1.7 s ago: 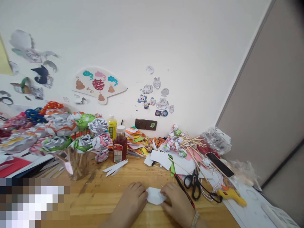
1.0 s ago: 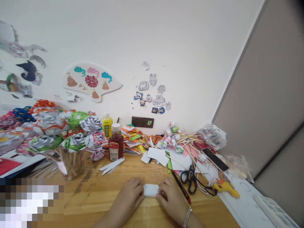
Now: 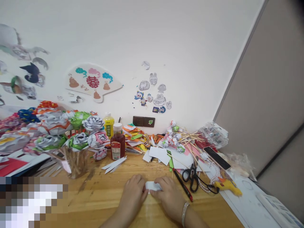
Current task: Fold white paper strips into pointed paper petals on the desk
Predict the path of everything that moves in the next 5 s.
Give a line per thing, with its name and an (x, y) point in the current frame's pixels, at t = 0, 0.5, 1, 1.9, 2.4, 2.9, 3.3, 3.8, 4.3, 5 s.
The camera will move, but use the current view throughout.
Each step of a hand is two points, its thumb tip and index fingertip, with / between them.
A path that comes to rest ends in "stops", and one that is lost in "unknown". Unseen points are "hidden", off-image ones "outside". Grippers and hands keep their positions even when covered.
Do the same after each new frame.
white paper strip folded into a narrow petal: (152, 186) (153, 187) (160, 199) (154, 201) (154, 190) (154, 192) (154, 190) stops
left hand: (144, 188)/(145, 190) (142, 188)/(143, 186) (155, 219)/(162, 209) (145, 197)/(152, 194) (142, 193)/(145, 197) (144, 192)/(144, 198) (145, 192)/(145, 196) stops
right hand: (153, 192)/(150, 192) (167, 191)/(160, 193) (164, 187)/(157, 181) (163, 206)/(160, 193) (166, 187)/(162, 186) (162, 192)/(163, 195) (162, 192)/(162, 194) (162, 189)/(162, 192) (162, 191)/(162, 190) (163, 188)/(162, 190)

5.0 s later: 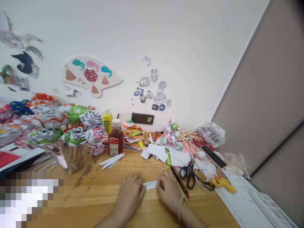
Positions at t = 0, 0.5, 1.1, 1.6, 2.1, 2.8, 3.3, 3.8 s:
white paper strip folded into a narrow petal: (150, 185) (149, 184) (149, 184) (149, 185) (150, 187) (151, 190) stops
left hand: (142, 186)/(142, 190) (142, 187)/(142, 190) (141, 187)/(140, 189) (139, 188)/(144, 184) (143, 190)/(143, 193) (144, 189)/(146, 193) (149, 190)/(146, 198) (150, 187)/(147, 192)
right hand: (160, 184)/(159, 186) (150, 189)/(147, 191) (160, 185)/(153, 186) (164, 186)/(156, 185) (154, 188)/(153, 189) (155, 193)/(152, 192) (154, 190)/(152, 195) (154, 190)/(151, 192)

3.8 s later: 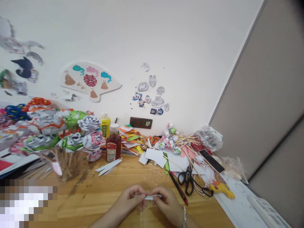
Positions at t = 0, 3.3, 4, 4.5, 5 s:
white paper strip folded into a narrow petal: (149, 198) (148, 195) (142, 184) (120, 168) (122, 168)
right hand: (153, 198)/(149, 199) (155, 193)/(157, 198) unknown

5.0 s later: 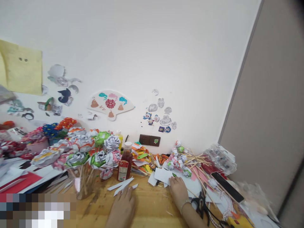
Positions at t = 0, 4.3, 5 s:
white rectangular paper piece: (163, 175) outside outside
left hand: (130, 202)/(135, 197) outside outside
right hand: (172, 184)/(169, 183) outside/(158, 226) outside/(163, 222)

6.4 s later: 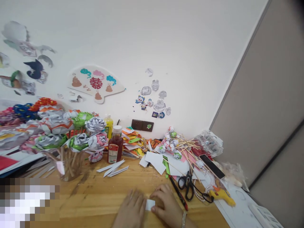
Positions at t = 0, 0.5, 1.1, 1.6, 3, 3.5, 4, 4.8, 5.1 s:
left hand: (144, 207)/(146, 199) (150, 210)/(145, 214) outside/(145, 219) (146, 225)/(144, 226) (143, 217)/(144, 218) (146, 215)/(144, 217) (142, 218)/(143, 216) stops
right hand: (155, 211)/(150, 199) (152, 209)/(149, 210) outside/(148, 223) outside/(150, 222) (147, 218)/(149, 217) (151, 214)/(150, 211) outside/(148, 213) outside/(150, 205) (148, 225)/(150, 203)

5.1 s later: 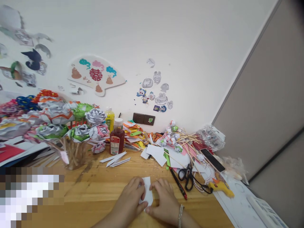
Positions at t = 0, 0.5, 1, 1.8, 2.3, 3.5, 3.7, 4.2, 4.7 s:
white rectangular paper piece: (147, 193) (147, 194) (146, 192) (142, 186) (149, 184) (148, 192) stops
left hand: (143, 205)/(144, 201) (143, 204)/(144, 201) (141, 199)/(141, 193) (138, 189)/(146, 181) (140, 195)/(147, 196) (145, 204)/(144, 202) (145, 202)/(144, 202) (146, 199)/(145, 201) (143, 200)/(144, 200)
right hand: (148, 211)/(150, 192) (154, 201)/(150, 191) (147, 212)/(150, 191) (157, 193)/(152, 190) (153, 194)/(151, 198) (148, 203)/(150, 200) (149, 203)/(150, 200) (151, 200)/(151, 199) (151, 218)/(147, 216)

